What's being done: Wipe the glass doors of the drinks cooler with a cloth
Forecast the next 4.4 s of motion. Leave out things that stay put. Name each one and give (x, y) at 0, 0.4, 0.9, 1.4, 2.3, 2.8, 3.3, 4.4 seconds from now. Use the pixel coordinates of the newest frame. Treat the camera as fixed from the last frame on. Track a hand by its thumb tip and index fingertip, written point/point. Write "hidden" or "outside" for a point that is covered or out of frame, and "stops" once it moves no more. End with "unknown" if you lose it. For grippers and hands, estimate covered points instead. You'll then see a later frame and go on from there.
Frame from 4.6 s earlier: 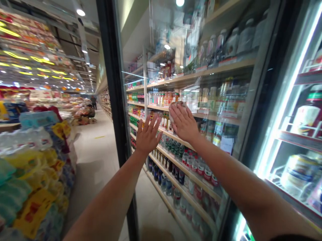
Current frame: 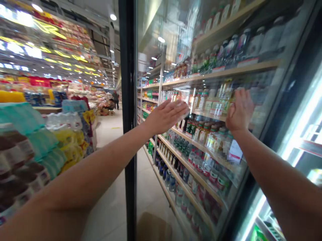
small whitish patterned cloth: (180, 109) (199, 94) (198, 89) (215, 77) (234, 99) (245, 95) (227, 75) (204, 77)
left hand: (179, 119)/(189, 109) (204, 98)/(203, 79) (174, 109)/(177, 92) (170, 111)/(173, 95) stops
right hand: (232, 106)/(236, 90) (207, 107)/(209, 89) (195, 103)/(192, 87) (205, 90)/(206, 72) (224, 110)/(229, 92) (230, 106)/(236, 89) (214, 85)/(221, 68) (197, 88)/(196, 71)

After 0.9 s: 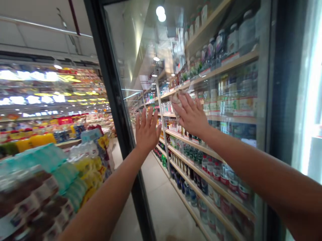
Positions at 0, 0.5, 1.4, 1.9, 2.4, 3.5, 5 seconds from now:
small whitish patterned cloth: (180, 102) (193, 87) (220, 102) (231, 96) (205, 82) (182, 90) (216, 105)
right hand: (181, 116)/(173, 102) (188, 100)/(183, 85) (214, 115)/(213, 97) (219, 110)/(220, 92) (195, 95)/(198, 77) (179, 102)/(174, 86) (213, 117)/(205, 103)

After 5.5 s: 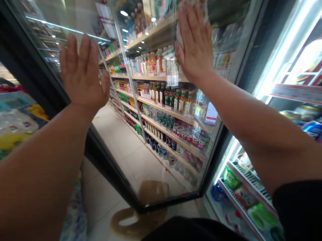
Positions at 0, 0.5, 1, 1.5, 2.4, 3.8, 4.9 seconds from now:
small whitish patterned cloth: (192, 21) (190, 16) (198, 3) (169, 9) (156, 5) outside hidden
left hand: (109, 78)/(94, 43) (108, 76)/(95, 44) (109, 76)/(96, 43) (110, 76)/(96, 44) (108, 77)/(96, 44) (109, 79)/(95, 46) (98, 83)/(82, 49)
right hand: (177, 49)/(179, 14) (177, 41)/(180, 5) (180, 31)/outside (158, 43)/(156, 3) (147, 45)/(138, 1) (157, 35)/outside unknown

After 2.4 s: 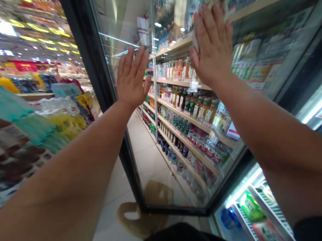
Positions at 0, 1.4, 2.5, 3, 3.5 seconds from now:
small whitish patterned cloth: (210, 21) (228, 15) hidden hidden hidden
left hand: (152, 81)/(149, 53) (151, 82)/(148, 54) (142, 84)/(138, 57) unknown
right hand: (192, 55)/(193, 18) (203, 47)/(210, 11) unknown

